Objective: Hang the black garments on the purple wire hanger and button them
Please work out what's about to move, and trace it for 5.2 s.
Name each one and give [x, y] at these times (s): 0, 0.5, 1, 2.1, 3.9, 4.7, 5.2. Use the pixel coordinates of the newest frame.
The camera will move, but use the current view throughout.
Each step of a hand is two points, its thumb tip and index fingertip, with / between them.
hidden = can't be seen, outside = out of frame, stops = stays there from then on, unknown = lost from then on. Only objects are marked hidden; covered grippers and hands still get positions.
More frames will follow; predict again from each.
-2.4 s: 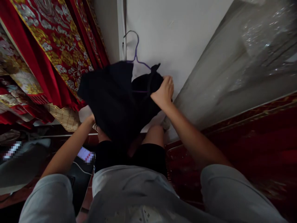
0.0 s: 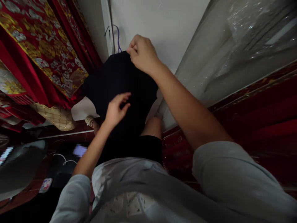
black garment: [123, 90] [125, 100] [119, 99] [127, 114] [122, 109] [124, 98] [128, 92]
purple wire hanger: [119, 50] [119, 50] [119, 50] [119, 50] hidden [115, 54] [113, 49]
left hand: [130, 104]/[131, 95] [123, 67]/[124, 69] [111, 56]/[110, 59] [122, 109]/[122, 111] unknown
right hand: [128, 50]/[129, 53] [125, 69]/[126, 75] [120, 82]/[119, 85] [118, 85]/[117, 85] [137, 82]/[143, 87] [153, 59]/[155, 65] unknown

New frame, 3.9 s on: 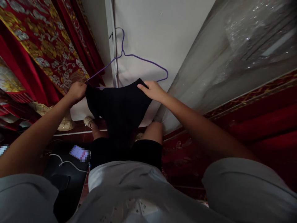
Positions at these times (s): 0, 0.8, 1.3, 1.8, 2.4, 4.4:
black garment: [121, 111] [123, 100] [127, 94] [121, 100] [121, 94] [120, 98]
purple wire hanger: hidden [116, 57] [114, 51] [117, 55] [106, 49] [112, 57]
right hand: [137, 85]/[142, 90] [153, 63]/[155, 69] unknown

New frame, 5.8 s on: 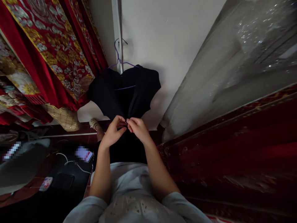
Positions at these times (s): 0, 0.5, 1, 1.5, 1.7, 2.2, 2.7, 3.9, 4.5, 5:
black garment: [123, 102] [124, 101] [125, 100] [121, 99] [122, 101] [122, 104] [123, 101] [125, 100] [125, 121] [126, 113]
left hand: [128, 128]/[126, 122] [129, 120]/[124, 116] [126, 122]/[125, 117] [125, 125]/[121, 117] [127, 126]/[126, 117] [119, 67]/[114, 67] [121, 66]/[121, 69] [95, 96]/[95, 101] [118, 93]/[117, 96] [117, 116]/[114, 119]
right hand: [126, 119]/[130, 127] [126, 119]/[127, 119] [126, 121]/[126, 120] [128, 85]/[126, 88] [120, 62]/[122, 65] [125, 72]/[126, 71] [126, 75]/[125, 72] [124, 106]/[126, 108] unknown

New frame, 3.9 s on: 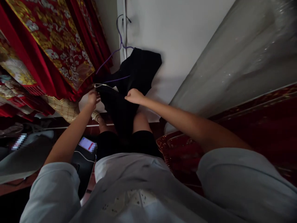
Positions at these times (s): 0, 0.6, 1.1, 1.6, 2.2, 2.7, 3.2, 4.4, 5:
black garment: [128, 90] [128, 113] [129, 104] [124, 98] [128, 87] [135, 81] [129, 90] [127, 83] [122, 90]
purple wire hanger: [122, 53] [122, 53] [122, 53] [124, 49] [120, 46] [119, 36] [121, 40] [146, 27] [130, 38]
left hand: [96, 87]/[96, 92] [120, 83]/[119, 86] [120, 107]/[116, 110] [102, 75]/[101, 77] [99, 50]/[97, 60] [113, 43]/[110, 50] [106, 49]/[101, 61] [84, 46]/[97, 61] [114, 99]/[112, 98]

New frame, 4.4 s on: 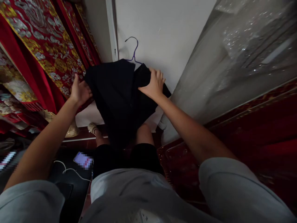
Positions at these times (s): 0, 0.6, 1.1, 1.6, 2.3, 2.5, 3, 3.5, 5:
black garment: [122, 99] [118, 104] [115, 101] [113, 99] [127, 103] [127, 101] [124, 100] [130, 100] [130, 98]
purple wire hanger: [134, 59] [122, 69] stops
left hand: [84, 70]/[94, 81] [110, 113]/[109, 113] [110, 117]/[107, 117] unknown
right hand: [138, 84]/[148, 70] [126, 109]/[130, 103] [125, 113]/[124, 117] [122, 115]/[120, 117] [125, 119]/[129, 124] [126, 121]/[129, 121] [125, 122]/[127, 121] [129, 126]/[133, 127] [139, 56]/[137, 59]

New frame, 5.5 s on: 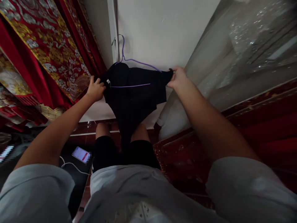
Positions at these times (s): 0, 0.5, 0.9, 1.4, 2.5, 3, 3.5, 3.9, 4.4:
black garment: [132, 99] [118, 118] [116, 114] [119, 113] [128, 92] [127, 97] [124, 93] [96, 125] [119, 96]
purple wire hanger: [124, 61] [124, 61] [124, 61] [124, 61] [119, 56] [119, 60] [111, 49] [94, 90] [111, 37]
left hand: [106, 93]/[108, 91] [89, 100]/[90, 99] [113, 87]/[116, 86] [101, 113]/[100, 112] [105, 69]/[101, 71] [101, 70]/[97, 74] [107, 45]/[111, 50] [100, 94]/[103, 92] [91, 69]/[93, 61]

